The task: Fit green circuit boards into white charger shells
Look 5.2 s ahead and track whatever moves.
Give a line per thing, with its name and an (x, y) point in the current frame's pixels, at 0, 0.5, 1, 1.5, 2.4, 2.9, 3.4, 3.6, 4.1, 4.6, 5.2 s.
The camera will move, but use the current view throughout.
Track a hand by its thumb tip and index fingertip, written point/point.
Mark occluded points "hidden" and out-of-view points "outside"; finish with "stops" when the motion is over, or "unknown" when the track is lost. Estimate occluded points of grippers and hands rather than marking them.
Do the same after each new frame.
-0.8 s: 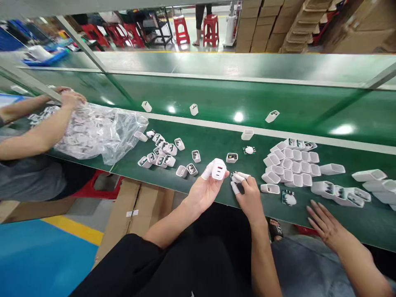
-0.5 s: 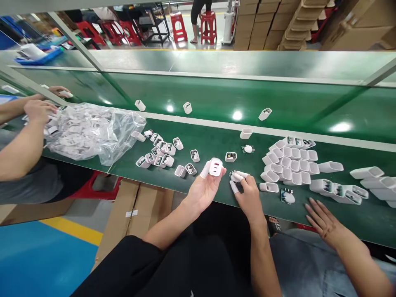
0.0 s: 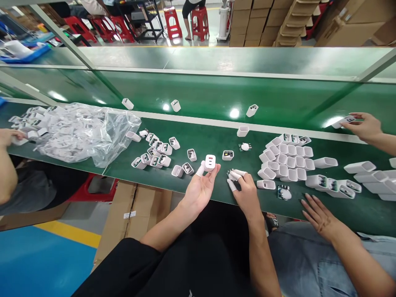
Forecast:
white charger shell with board fitted: (210, 163) (208, 166) (206, 167) (214, 171) (212, 173) (214, 174) (215, 177) (213, 175) (210, 171) (211, 173) (214, 171)
left hand: (204, 167)/(208, 160) (204, 165)/(202, 162) (203, 166)/(197, 165) (215, 173)/(210, 168) (218, 179)/(214, 181) (217, 178)/(219, 179) (213, 174)/(211, 169) (207, 170)/(208, 167) (205, 175)/(210, 167) (206, 168)/(208, 167) (217, 174)/(216, 171)

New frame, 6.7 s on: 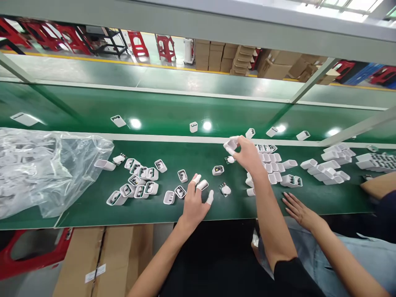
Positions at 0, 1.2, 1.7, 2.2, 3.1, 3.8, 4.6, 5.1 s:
white charger shell: (231, 145) (208, 209) (223, 207) (220, 209) (220, 208) (221, 207) (225, 206) (224, 203)
green circuit board: (230, 159) (239, 180) (249, 207) (235, 214) (234, 211) (224, 201) hidden hidden
left hand: (208, 192)/(207, 185) (213, 220)/(213, 201) (227, 223)/(229, 196) (227, 222)/(233, 197) (227, 219)/(233, 196) (227, 218)/(222, 189) (229, 229)/(221, 196) (231, 210)/(220, 198)
right hand: (229, 148)/(232, 149) (239, 184)/(238, 170) (247, 222)/(257, 197) (234, 228)/(237, 205) (232, 227)/(241, 203) (223, 220)/(233, 194) (227, 220)/(230, 196) (235, 198)/(224, 196)

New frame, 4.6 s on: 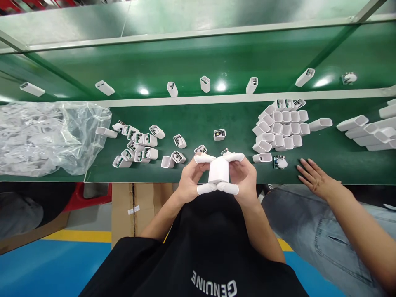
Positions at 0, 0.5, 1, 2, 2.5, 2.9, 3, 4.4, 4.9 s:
white charger shell: (218, 172) (218, 173) (223, 179) (225, 171) (229, 180) (231, 183) (231, 185) (208, 58) (208, 58)
green circuit board: (348, 78) (348, 78) (348, 78) (348, 78) (348, 78) (348, 78) (348, 78) (348, 78) (327, 91)
left hand: (218, 194)/(213, 161) (220, 176)/(213, 163) (224, 177)/(215, 168) (220, 168)/(220, 165) (232, 182)/(216, 168) (224, 173)/(219, 167) (224, 173)/(218, 167) (238, 100)/(239, 92) (258, 85)/(254, 78)
right hand: (213, 186)/(223, 162) (225, 164)/(217, 162) (223, 164)/(219, 166) (224, 154)/(224, 167) (234, 172)/(223, 167) (239, 176)/(225, 165) (240, 178)/(225, 164) (314, 179)/(308, 166) (313, 176)/(306, 164)

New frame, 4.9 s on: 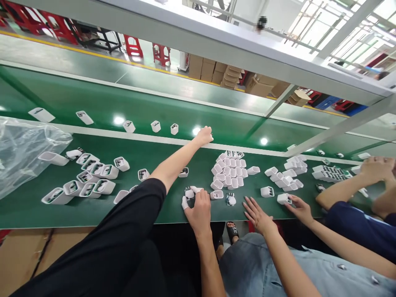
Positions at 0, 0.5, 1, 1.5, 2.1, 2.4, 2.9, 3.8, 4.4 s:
green circuit board: (219, 155) (215, 159) (210, 164) (180, 191) (174, 206) (180, 200) (181, 201) (188, 205) (177, 211)
white charger shell: (222, 156) (220, 162) (217, 172) (183, 206) (163, 231) (172, 231) (171, 216) (162, 215) (173, 216)
right hand: (250, 211)/(246, 201) (190, 200)/(194, 193) (199, 199)/(214, 190) (177, 213)/(184, 209) (184, 220)/(179, 209) (194, 207)/(192, 204) (188, 205)/(186, 199) (196, 216)/(198, 199) (178, 232)/(189, 213)

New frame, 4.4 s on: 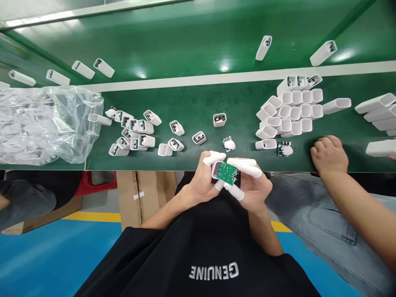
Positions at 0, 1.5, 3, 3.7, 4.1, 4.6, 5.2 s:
green circuit board: (227, 173) (219, 167) hidden hidden hidden hidden hidden
white charger shell: (217, 170) (223, 172) (227, 170) (213, 157) (222, 154) (237, 154) hidden
left hand: (231, 180)/(226, 157) (229, 173)/(227, 155) (224, 185)/(221, 157) (219, 163)/(208, 156) (221, 156)/(216, 148) (229, 155)/(222, 149) (226, 61)/(225, 58)
right hand: (223, 183)/(236, 167) (219, 182)/(229, 157) (233, 184)/(229, 156) (220, 150)/(215, 152) (222, 145)/(216, 147) (232, 144)/(225, 146) (218, 163)/(226, 151)

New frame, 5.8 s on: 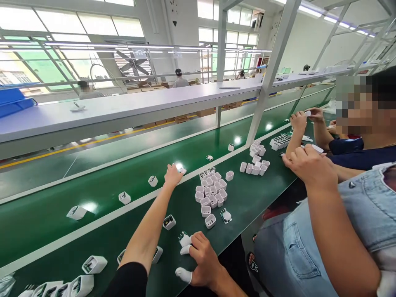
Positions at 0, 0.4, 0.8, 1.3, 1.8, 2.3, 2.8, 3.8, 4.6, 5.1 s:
green circuit board: (182, 170) (187, 172) (191, 185) stops
green circuit board: (210, 158) (210, 158) (210, 158) (193, 161) (178, 228) (214, 235) (217, 241) (169, 277) (180, 282) (174, 290)
white charger shell: hidden hidden hidden hidden hidden (196, 202) (193, 201) outside outside outside
left hand: (183, 172)/(177, 169) (188, 175)/(187, 171) (192, 172)/(194, 167) (194, 165)/(193, 163) (187, 226)/(187, 228) (194, 222)/(197, 213) (189, 208)/(194, 205) outside/(154, 279) outside/(157, 274) outside/(158, 272)
right hand: (203, 234)/(205, 220) (171, 276)/(182, 253) (174, 273)/(183, 257) (177, 265)/(184, 255) (192, 228)/(188, 222) (223, 231)/(222, 226) (231, 236)/(227, 229) (181, 285)/(180, 259) outside/(187, 263) outside/(171, 271)

